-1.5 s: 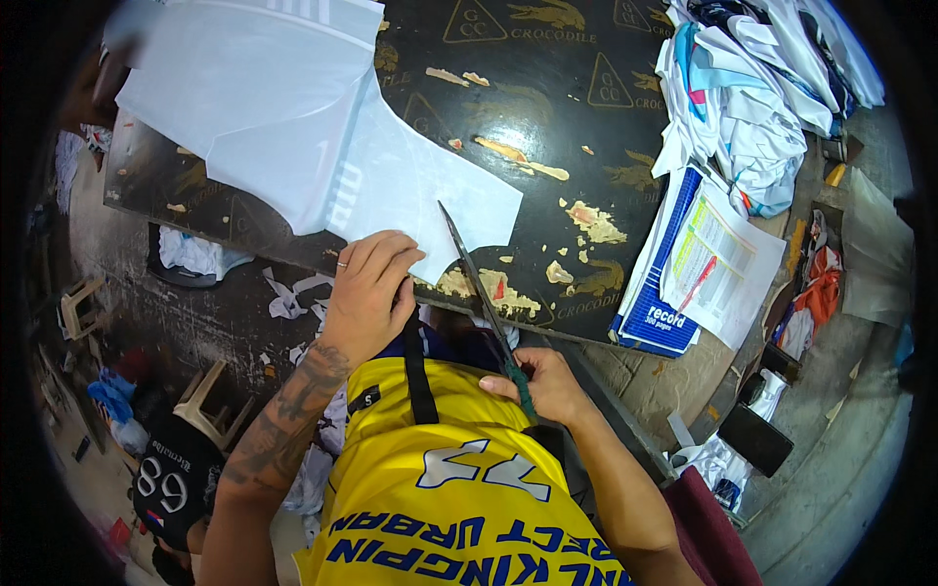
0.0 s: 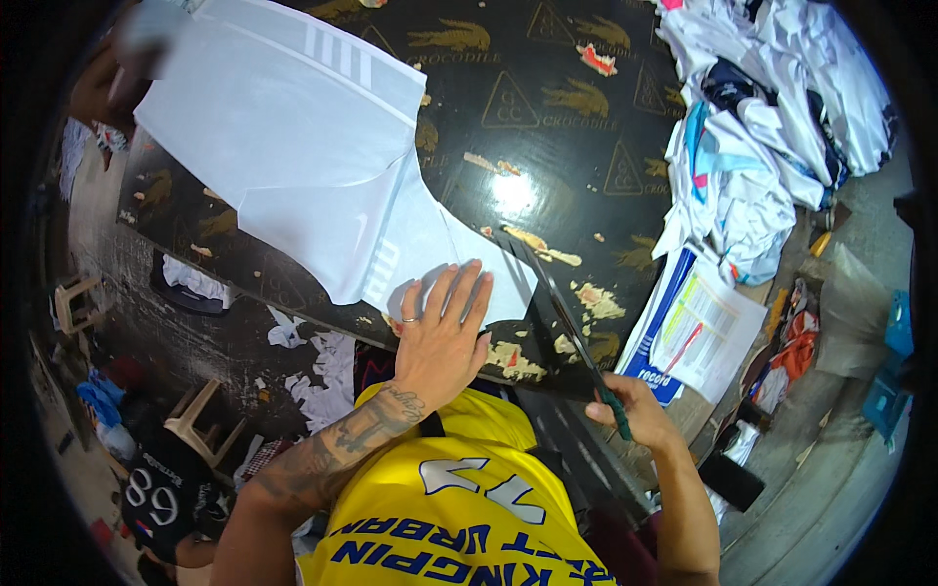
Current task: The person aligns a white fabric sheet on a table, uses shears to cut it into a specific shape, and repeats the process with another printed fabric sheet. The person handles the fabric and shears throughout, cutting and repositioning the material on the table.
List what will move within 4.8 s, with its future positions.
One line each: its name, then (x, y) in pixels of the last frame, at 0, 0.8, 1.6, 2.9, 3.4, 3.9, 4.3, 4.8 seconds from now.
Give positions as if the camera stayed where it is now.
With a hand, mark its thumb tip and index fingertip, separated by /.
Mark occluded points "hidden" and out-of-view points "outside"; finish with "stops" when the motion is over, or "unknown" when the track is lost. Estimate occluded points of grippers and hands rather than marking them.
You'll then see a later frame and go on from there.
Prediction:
long green-handled shears: (575, 337) (551, 320) (468, 299) (417, 259) (405, 227) (404, 210) (462, 206) (627, 380)
white fabric panel with stripes: (315, 161) (313, 160) (290, 129) (294, 136) (286, 126) (281, 124) (282, 122) (299, 131)
small white fabric trimming: hidden hidden hidden hidden hidden hidden (456, 157) (590, 213)
left hand: (478, 342)/(485, 286) (484, 353)/(501, 312) (388, 235)/(389, 224) (357, 233)/(373, 223) (353, 232)/(370, 226) (351, 234)/(367, 228) (363, 223)/(380, 209) (575, 299)/(581, 240)
right hand: (578, 411)/(593, 405) (555, 371)/(585, 368) (453, 363)/(480, 365) (375, 318)/(413, 343) (353, 278)/(385, 309) (344, 256)/(382, 296) (420, 254)/(437, 298) (561, 429)/(554, 446)

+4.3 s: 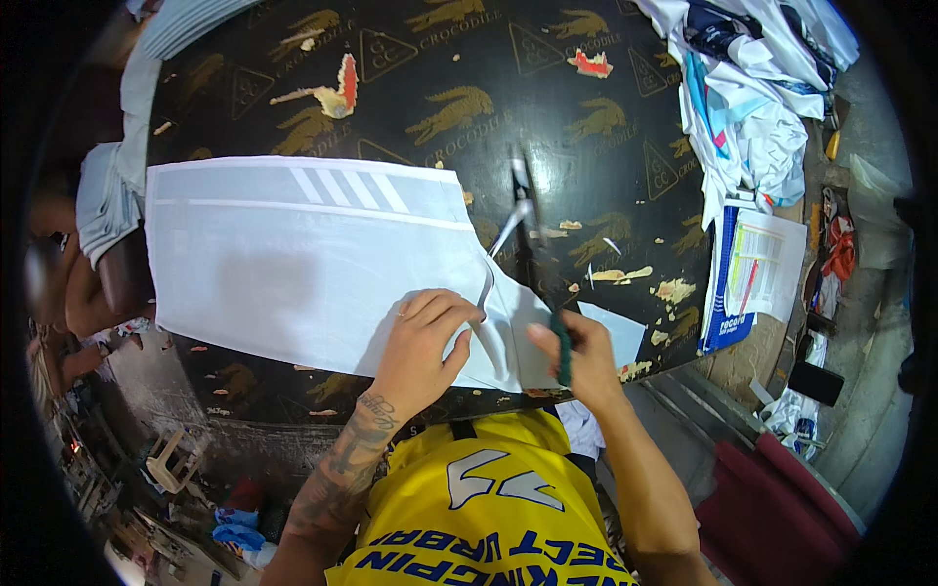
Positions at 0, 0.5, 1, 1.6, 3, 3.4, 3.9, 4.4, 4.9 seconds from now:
long green-handled shears: (538, 271) (716, 354) (729, 355) (676, 322) (443, 424) (312, 421) (305, 425) (342, 445) (348, 451)
white fabric panel with stripes: (322, 267) (346, 269) (346, 269) (344, 267) (353, 242) (317, 254) (282, 281) (286, 284) (298, 271)
small white fabric trimming: (510, 227) (640, 218) hidden hidden hidden hidden hidden hidden hidden
left hand: (465, 331)/(473, 312) (651, 293)/(641, 245) (655, 359)/(673, 327) (390, 303)/(373, 296) (240, 372)/(244, 373) (242, 370)/(255, 373) (238, 373)/(256, 379) (245, 372)/(240, 367) (255, 360)/(252, 359)
right hand: (527, 335)/(551, 356) (679, 413)/(676, 422) (698, 412)/(693, 416) (649, 370)/(653, 382) (455, 473)/(476, 456) (313, 471)/(332, 467) (305, 478)/(327, 475) (336, 495)/(362, 489) (340, 493)/(364, 487)

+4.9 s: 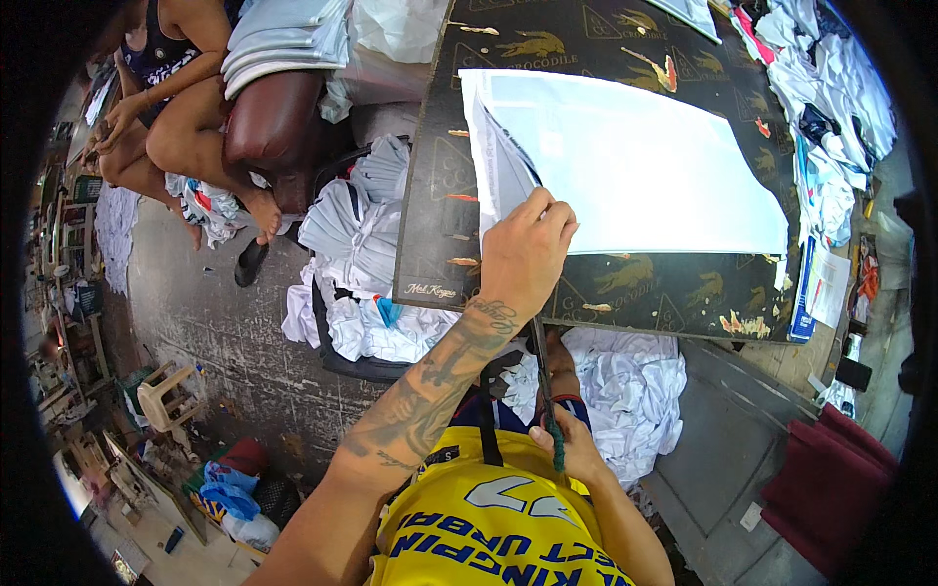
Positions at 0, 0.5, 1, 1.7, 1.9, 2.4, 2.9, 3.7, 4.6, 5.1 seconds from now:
long green-handled shears: (545, 381) (535, 366) (498, 329) (493, 330) (494, 329) (492, 308) (495, 279) (495, 238) (488, 183) (534, 198)
white fabric panel with stripes: (630, 168) (617, 172) (615, 172) (608, 170) (610, 170) (603, 173) (606, 176) (610, 180) (616, 181) (629, 173)
thin white fabric strip: hidden hidden hidden hidden hidden (478, 228) (480, 227) (473, 185) (467, 156) (469, 145)
left hand: (568, 226)/(561, 224) (492, 250)/(486, 248) (478, 252)/(479, 258) (480, 257)/(480, 261) (479, 259)/(477, 263) (478, 265)/(478, 270) (479, 273)/(479, 277) (474, 293)/(476, 294) (475, 290)/(477, 297) (449, 208)/(447, 197)
right hand: (527, 431)/(544, 429) (517, 426)/(534, 424) (473, 389)/(483, 385) (462, 392)/(476, 395) (466, 391)/(482, 402) (465, 375)/(481, 384) (466, 342)/(488, 366) (465, 302)/(498, 331) (459, 235)/(486, 282) (525, 272)/(536, 295)

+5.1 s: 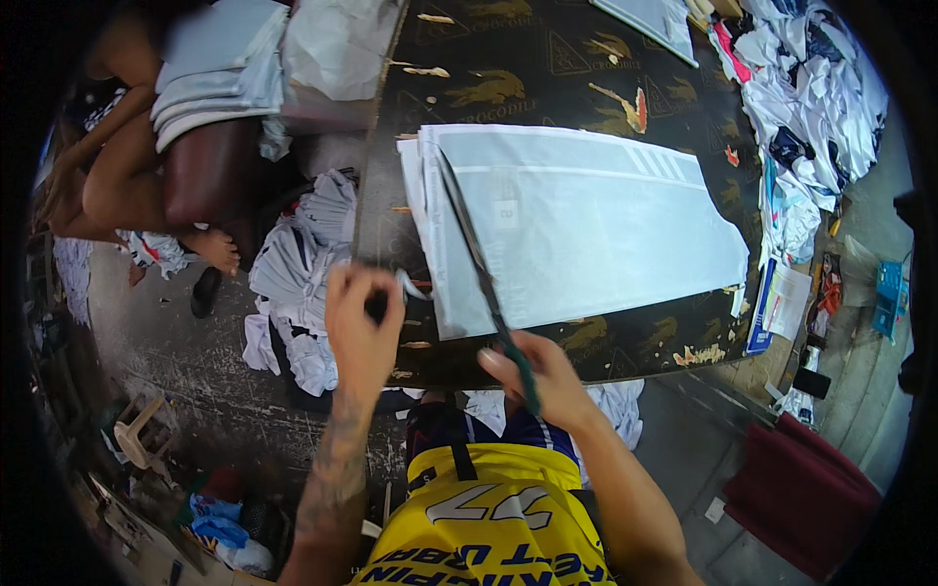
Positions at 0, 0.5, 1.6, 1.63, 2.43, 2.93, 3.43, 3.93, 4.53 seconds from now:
long green-handled shears: (485, 281) (628, 392) (732, 317) (733, 315) (736, 327) stops
white fabric panel with stripes: (582, 227) (582, 227) (570, 202) (570, 202) (558, 215) (542, 205) (542, 205) (547, 204) (588, 252)
small white fabric piece: (737, 302) (737, 302) (737, 302) (737, 302) (728, 288) (715, 317) (606, 244) (567, 237) hidden
thin white fabric strip: (415, 212) (404, 271) hidden hidden hidden hidden hidden hidden hidden
left hand: (398, 286)/(395, 274) (407, 302)/(400, 274) (638, 305)/(648, 283) (646, 326)/(657, 310) (693, 332)/(689, 319) (707, 324)/(695, 313) (607, 271)/(584, 264) (664, 344)/(667, 329) (544, 287)/(517, 279)
right hand: (478, 358)/(490, 369) (609, 444)/(613, 457) (720, 350)/(728, 346) (721, 347)/(730, 343) (728, 261)/(731, 258) (739, 304)/(741, 288) (631, 200)/(629, 178) (706, 306)/(713, 297) (596, 178)/(590, 168)

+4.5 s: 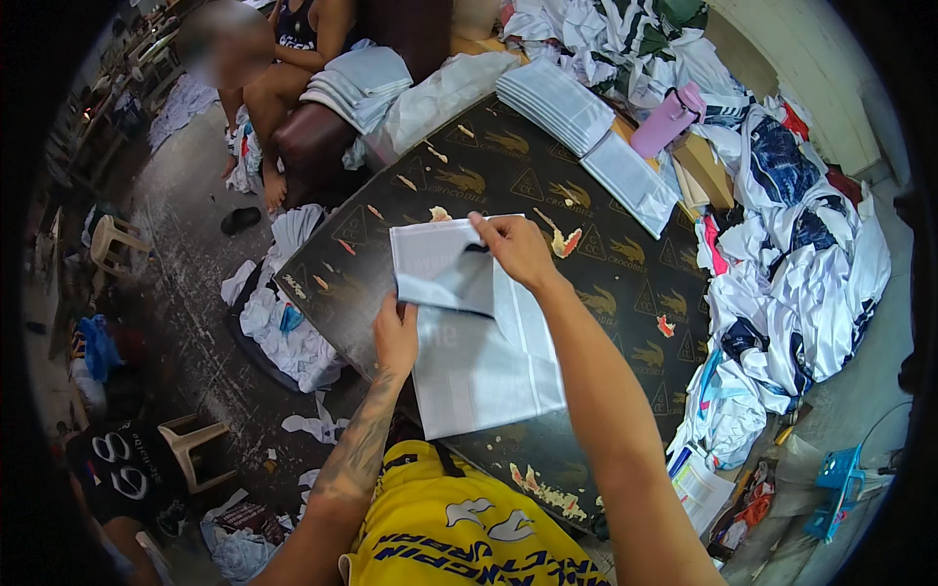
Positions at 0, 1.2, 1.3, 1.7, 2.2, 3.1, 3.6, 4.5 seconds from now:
white fabric panel with stripes: (481, 334) (471, 328) (465, 334) (539, 145) (558, 106) (553, 96) stops
navy and white printed fabric sheet: hidden hidden hidden hidden hidden (815, 310) (712, 364) (481, 304)
left hand: (419, 309)/(407, 294) (402, 272)/(393, 263) (403, 310)/(380, 296) (496, 96)/(495, 80) (519, 69)/(511, 68) (507, 332)/(521, 252) (559, 377)/(589, 300) (241, 415)/(244, 388)
right hand: (470, 226)/(484, 236) (541, 299)/(546, 304) (534, 321)/(553, 318) (607, 154)/(616, 150) (599, 131)/(613, 138) (815, 353)/(824, 365) (593, 429)/(588, 423) (690, 454)/(689, 432)

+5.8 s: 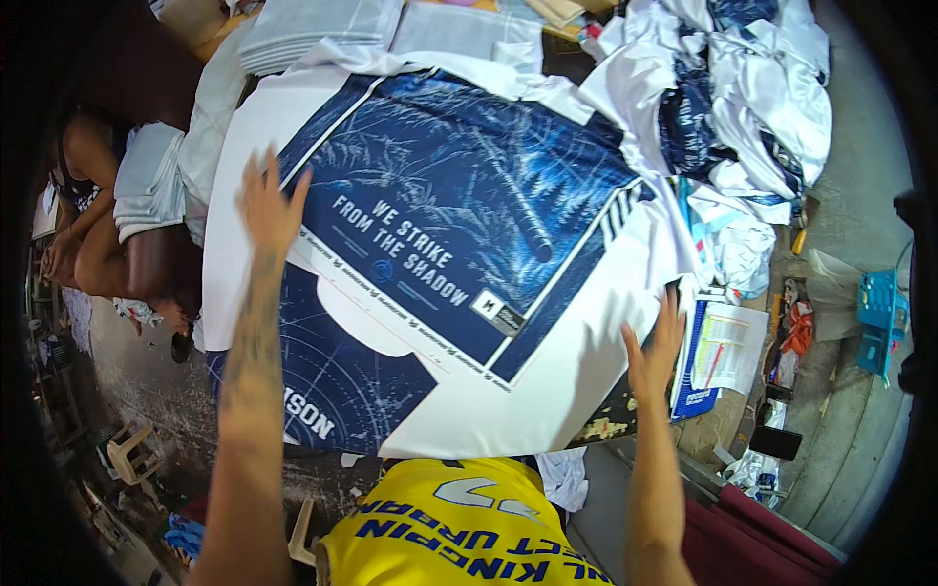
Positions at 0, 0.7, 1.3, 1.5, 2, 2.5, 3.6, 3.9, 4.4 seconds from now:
long green-handled shears: hidden (640, 469) (567, 432) (552, 424) (507, 391) (449, 348) (271, 212) (311, 258) (692, 344)
navy and white printed fabric sheet: (447, 234) (494, 311) (487, 304) (481, 293) (457, 272) (457, 239) (355, 226) (449, 214) (584, 262)
left hand: (309, 175)/(270, 145) (526, 451)/(524, 446) (534, 453)/(534, 447) (534, 454)/(534, 448) (534, 466)/(533, 458) (528, 455)/(534, 447) (250, 250)/(224, 251) (380, 423)/(377, 409) (483, 406)/(490, 396)
right hand: (623, 330)/(661, 294) (633, 487)/(636, 471) (582, 477)/(600, 464) (568, 469)/(584, 456) (520, 446)/(548, 423) (454, 408)/(499, 399) (265, 244)/(315, 254) (334, 315)/(376, 307) (674, 373)/(688, 368)

